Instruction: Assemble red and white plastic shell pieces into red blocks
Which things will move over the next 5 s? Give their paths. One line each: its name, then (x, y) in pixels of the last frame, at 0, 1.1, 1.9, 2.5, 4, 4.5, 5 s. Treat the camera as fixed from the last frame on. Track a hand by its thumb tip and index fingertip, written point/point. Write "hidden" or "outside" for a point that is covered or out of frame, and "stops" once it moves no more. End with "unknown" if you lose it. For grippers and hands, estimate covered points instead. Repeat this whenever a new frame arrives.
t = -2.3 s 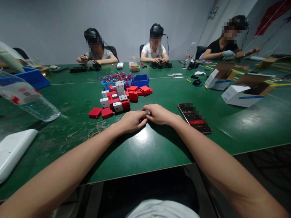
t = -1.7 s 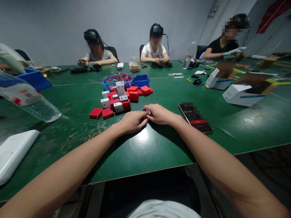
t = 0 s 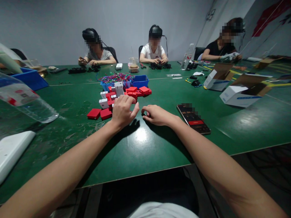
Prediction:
white plastic shell assembly: (119, 90) (119, 90) (119, 90) (117, 88) (150, 107) (146, 111) (143, 110)
left hand: (137, 103)/(135, 105) (130, 105)/(124, 96) (131, 107)/(128, 97) (126, 98)/(126, 96) (146, 117)/(147, 113) (143, 114)/(143, 103) (142, 115)/(137, 101)
right hand: (144, 117)/(142, 115) (143, 117)/(142, 114) (143, 117)/(142, 114) (143, 117)/(142, 114) (153, 115)/(151, 102) (152, 115)/(151, 110) (151, 115)/(151, 111)

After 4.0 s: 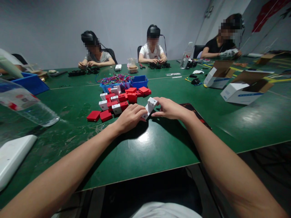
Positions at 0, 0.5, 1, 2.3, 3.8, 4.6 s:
white plastic shell assembly: (149, 108) (145, 111) (143, 110) (144, 110) (147, 111) (144, 108)
left hand: (145, 118)/(146, 114) (143, 115)/(143, 104) (142, 115)/(136, 102) (143, 116)/(138, 109) (146, 117)/(144, 111) (143, 114)/(141, 110)
right hand: (153, 116)/(150, 102) (152, 116)/(150, 111) (150, 116)/(151, 111) (149, 117)/(148, 108) (148, 119)/(148, 116) (146, 115)/(146, 106)

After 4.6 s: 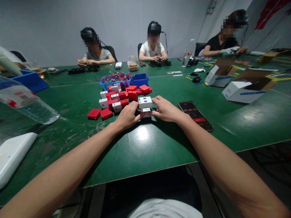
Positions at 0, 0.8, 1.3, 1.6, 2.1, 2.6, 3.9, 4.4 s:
white plastic shell assembly: (145, 106) (141, 111) (144, 107) (145, 106) (145, 109) (146, 108) (148, 110) (148, 110)
right hand: (147, 113)/(147, 104) (144, 117)/(141, 109) (146, 113)/(145, 106) (149, 112)/(149, 106) (149, 115)/(151, 110) (153, 112)/(150, 105) (152, 118)/(152, 107) (151, 117)/(150, 105)

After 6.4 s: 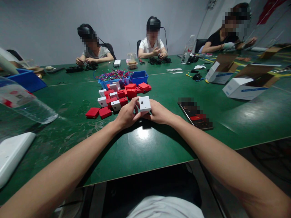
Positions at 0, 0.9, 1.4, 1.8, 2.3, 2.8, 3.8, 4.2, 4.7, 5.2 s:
left hand: (145, 112)/(142, 99) (146, 113)/(143, 107) (146, 113)/(140, 106) (145, 113)/(139, 101) (146, 113)/(140, 106) (144, 112)/(139, 102) (145, 113)/(141, 101) (144, 110)/(142, 98) (147, 114)/(147, 102) (147, 114)/(144, 104)
right hand: (142, 115)/(139, 106) (146, 105)/(145, 107) (146, 103)/(146, 98) (143, 104)/(146, 96) (150, 98)/(150, 99) (149, 100)/(154, 104) (150, 103)/(153, 106) (151, 104)/(152, 105) (151, 106)/(152, 107) (150, 106)/(153, 107)

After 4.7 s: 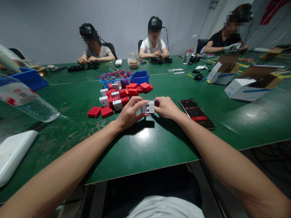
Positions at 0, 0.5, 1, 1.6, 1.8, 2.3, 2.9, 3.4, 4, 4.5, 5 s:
white plastic shell assembly: (148, 107) (147, 108) (148, 106) (149, 104) (148, 104) (147, 104) (146, 105) (146, 110) (147, 111) (145, 109) (145, 102)
left hand: (149, 114)/(149, 102) (148, 114)/(146, 104) (145, 111)/(145, 104) (145, 112)/(143, 104) (145, 113)/(143, 105) (145, 113)/(142, 106) (145, 113)/(142, 107) (144, 114)/(144, 107) (142, 112)/(142, 105) (142, 107)/(139, 106) (142, 105)/(134, 100)
right hand: (152, 106)/(154, 107) (152, 106)/(154, 107) (152, 103)/(158, 105) (153, 106)/(154, 104) (152, 105)/(153, 103) (151, 105)/(151, 97) (149, 108)/(147, 101) (147, 114)/(143, 108) (151, 116)/(144, 110) (147, 123)/(145, 109) (151, 112)/(148, 103)

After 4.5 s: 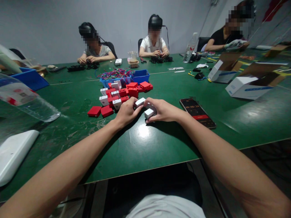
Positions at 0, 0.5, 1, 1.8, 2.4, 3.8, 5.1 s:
white plastic shell assembly: (145, 108) (145, 101) (146, 103) (145, 104) (145, 105) (146, 108) (149, 107)
left hand: (142, 107)/(139, 105) (142, 104)/(134, 99) (145, 110)/(140, 100) (145, 111)/(140, 102) (142, 110)/(138, 103) (145, 113)/(141, 100) (148, 113)/(146, 102)
right hand: (147, 122)/(145, 108) (151, 111)/(148, 102) (152, 108)/(146, 99) (152, 109)/(149, 100) (149, 111)/(147, 103) (147, 112)/(146, 102) (153, 112)/(151, 101)

